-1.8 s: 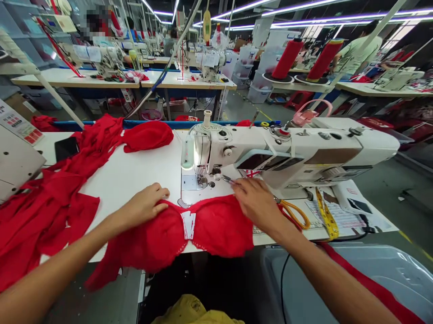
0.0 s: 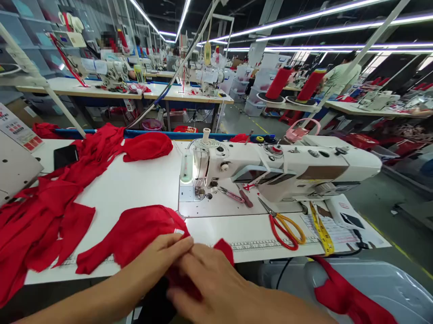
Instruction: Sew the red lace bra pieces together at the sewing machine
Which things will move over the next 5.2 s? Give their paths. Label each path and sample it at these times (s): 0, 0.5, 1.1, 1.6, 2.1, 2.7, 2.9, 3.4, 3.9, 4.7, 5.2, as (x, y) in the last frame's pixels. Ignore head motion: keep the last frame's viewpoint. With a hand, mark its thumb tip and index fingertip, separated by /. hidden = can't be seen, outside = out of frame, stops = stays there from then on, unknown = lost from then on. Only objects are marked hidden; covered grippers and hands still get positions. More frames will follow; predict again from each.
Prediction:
red lace bra: (166, 236) (226, 321) (197, 224) stops
right hand: (178, 290)/(177, 273) outside (265, 234)/(245, 217) (209, 224)/(200, 217) (201, 240)/(192, 222) (211, 251)/(194, 216) (212, 254)/(194, 214) (213, 253)/(196, 214) stops

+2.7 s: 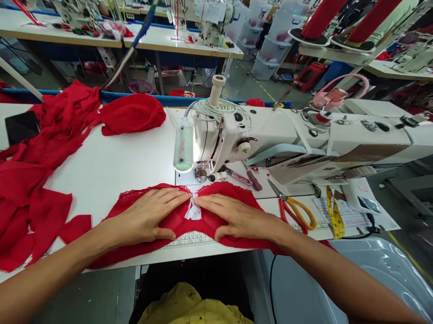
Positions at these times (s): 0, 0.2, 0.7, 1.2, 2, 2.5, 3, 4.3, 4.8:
red lace bra: (194, 213) (195, 214) (194, 213) (194, 213) (195, 212) (195, 213) (194, 213) (195, 212) (171, 262)
left hand: (178, 233)/(191, 196) (179, 234)/(191, 195) (177, 245)/(190, 197) (176, 246)/(191, 196) (177, 245)/(190, 195) (177, 246)/(189, 196) (176, 247)/(190, 197) (197, 244)/(200, 216) (190, 274)/(192, 269)
right hand: (212, 241)/(193, 202) (214, 244)/(193, 200) (216, 244)/(195, 201) (216, 245)/(196, 200) (217, 242)/(195, 200) (218, 241)/(196, 200) (218, 241)/(194, 203) (215, 195)/(207, 190) outside/(180, 311)

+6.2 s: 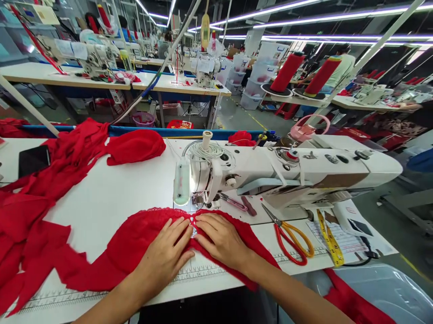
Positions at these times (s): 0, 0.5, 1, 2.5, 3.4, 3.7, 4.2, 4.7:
left hand: (194, 248)/(196, 226) (197, 251)/(196, 224) (200, 250)/(196, 227) (187, 237)/(183, 215) (187, 242)/(184, 214) stops
right hand: (198, 233)/(194, 226) (200, 231)/(194, 223) (198, 231)/(193, 218) (196, 245)/(194, 216) (197, 250)/(194, 215) stops

